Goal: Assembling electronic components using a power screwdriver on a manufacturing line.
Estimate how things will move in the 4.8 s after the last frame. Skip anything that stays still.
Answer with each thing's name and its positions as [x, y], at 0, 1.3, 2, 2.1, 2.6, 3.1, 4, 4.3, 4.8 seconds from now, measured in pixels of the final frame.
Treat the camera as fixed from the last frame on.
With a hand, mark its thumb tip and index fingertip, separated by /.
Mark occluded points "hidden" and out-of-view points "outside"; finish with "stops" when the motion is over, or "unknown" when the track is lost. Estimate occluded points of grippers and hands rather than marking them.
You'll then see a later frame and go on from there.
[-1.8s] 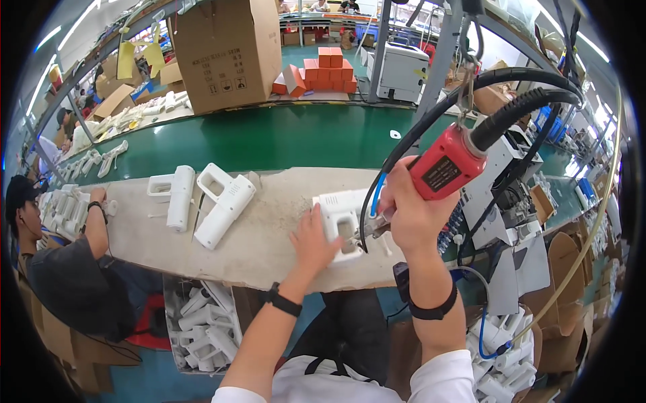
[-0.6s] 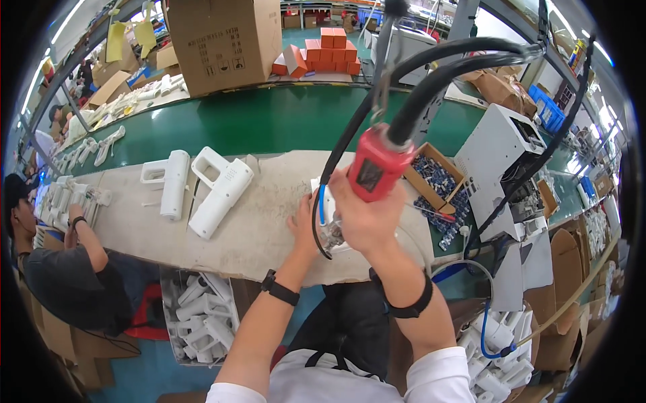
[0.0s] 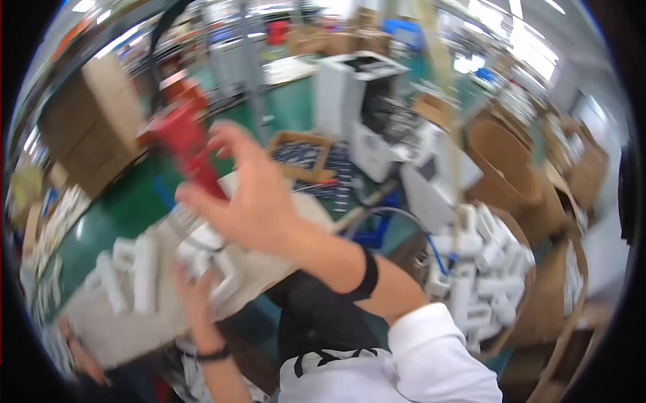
red power screwdriver: [189, 153] [162, 219] [162, 219] [185, 158] [242, 153] [230, 155] [233, 174] [224, 181] [196, 157]
white plastic gun-shaped housing: [206, 252] [459, 279] hidden hidden hidden hidden hidden hidden hidden
white plastic gun-shaped housing: [141, 270] [141, 270] [156, 262] [175, 267] [214, 262] [214, 264] [214, 264] [211, 266] [234, 252]
left hand: [205, 276]/[178, 260] [247, 341]/[240, 306] [192, 300]/[164, 281] [213, 301]/[187, 277] [248, 257]/[230, 241] [248, 254]/[229, 245] [250, 256]/[228, 243] [224, 276]/[199, 244] [245, 267]/[216, 248]
right hand: [191, 196]/[215, 150] [491, 287]/[491, 287] [175, 179]/[189, 137] [173, 176]/[183, 145] [209, 161]/[214, 156] [194, 160]/[201, 162] [194, 183]/[203, 186] [194, 187]/[202, 191] [163, 168]/[170, 174]

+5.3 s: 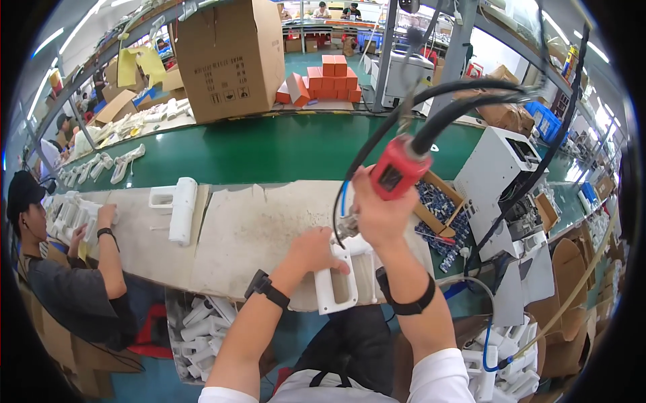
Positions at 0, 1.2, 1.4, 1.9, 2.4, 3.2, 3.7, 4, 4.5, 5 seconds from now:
red power screwdriver: [390, 179] [348, 164] [336, 171] [356, 181] [348, 189] [420, 187] [384, 202] [407, 197] [343, 210] [381, 155]
white plastic gun-shaped housing: [341, 254] [349, 253] [350, 252] [349, 252] [348, 249] [339, 227] [332, 223] [330, 223] [322, 229] [300, 239]
left hand: [345, 270]/[325, 237] [341, 270]/[314, 242] [342, 270]/[316, 244] [340, 268]/[312, 236] [342, 268]/[313, 236] [336, 252]/[306, 219] [329, 245]/[301, 216] [329, 246]/[303, 215] [317, 245]/[302, 217] [291, 257]/[267, 227]
right hand: [355, 169]/[359, 176] [317, 158]/[320, 171] [308, 166]/[312, 177] [316, 178]/[318, 183] [313, 183]/[319, 189] [367, 179]/[373, 184] [359, 195]/[362, 203] [356, 194]/[359, 199] [310, 209]/[313, 215] [374, 192]/[406, 163]

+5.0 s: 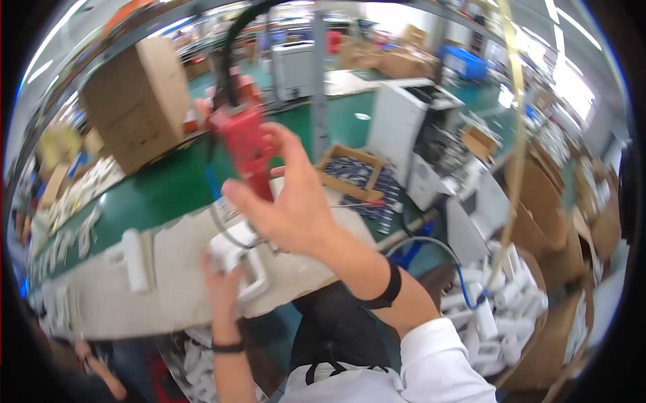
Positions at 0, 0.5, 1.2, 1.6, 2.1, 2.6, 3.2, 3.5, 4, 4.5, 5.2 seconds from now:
red power screwdriver: [247, 153] [256, 196] [256, 196] [256, 196] [256, 196] [288, 167] [274, 167] [267, 172] [288, 172] [276, 165] [236, 181]
white plastic gun-shaped housing: [238, 252] [316, 335] [515, 301] hidden hidden hidden hidden hidden hidden hidden hidden
white plastic gun-shaped housing: [132, 259] [132, 259] [132, 259] [132, 259] [144, 258] [242, 263] [252, 263] [253, 263] [249, 263] [254, 262] [274, 254]
left hand: [236, 271]/[207, 251] [288, 355]/[280, 316] [267, 323]/[267, 293] [207, 287]/[191, 269] [172, 279]/[147, 269] [274, 270]/[259, 244] [289, 262]/[267, 243] [291, 262]/[267, 242] [287, 257]/[265, 245] [266, 282]/[241, 256] [287, 274]/[257, 254]
right hand: [243, 188]/[266, 152] [370, 349]/[356, 322] [519, 330]/[519, 328] [443, 323]/[446, 315] [246, 167]/[275, 121] [275, 167]/[281, 161] [259, 165]/[263, 169] [252, 173]/[257, 176] [266, 176]/[271, 178] [248, 170]/[254, 172] [222, 180]/[229, 185]

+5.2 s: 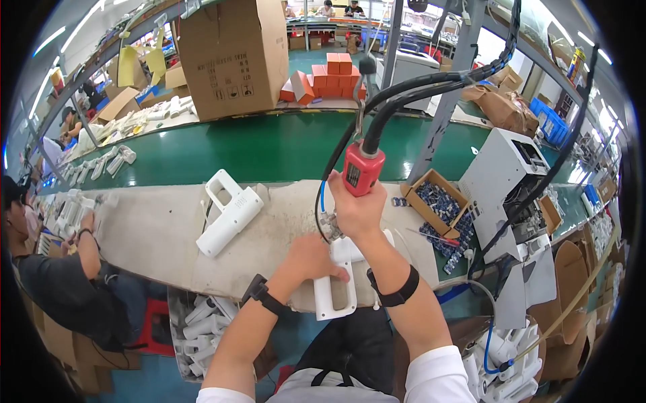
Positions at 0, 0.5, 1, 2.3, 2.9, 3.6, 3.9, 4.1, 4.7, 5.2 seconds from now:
red power screwdriver: [357, 178] [394, 188] [381, 202] [469, 230] [468, 242] [380, 203] [401, 174] [373, 166] [376, 179] [338, 190]
white plastic gun-shaped housing: [343, 256] [342, 253] [344, 253] [343, 263] [343, 263] [340, 254] [357, 257] [359, 256] [353, 252] [354, 252]
left hand: [346, 279]/[322, 248] [349, 269]/[328, 237] [339, 265]/[318, 229] [339, 261]/[344, 256] [343, 258]/[346, 246] [330, 271]/[306, 235] [345, 274]/[321, 238] [348, 275]/[321, 239] [348, 266]/[322, 238] [349, 273]/[322, 238]
right hand: [336, 170]/[339, 177] [362, 179]/[364, 189] [354, 193]/[356, 198] [404, 202]/[408, 196] [388, 215]/[398, 206] [352, 196]/[356, 202] [356, 167]/[359, 170] [341, 160]/[344, 168] [336, 171]/[341, 176] [314, 188]/[319, 192]

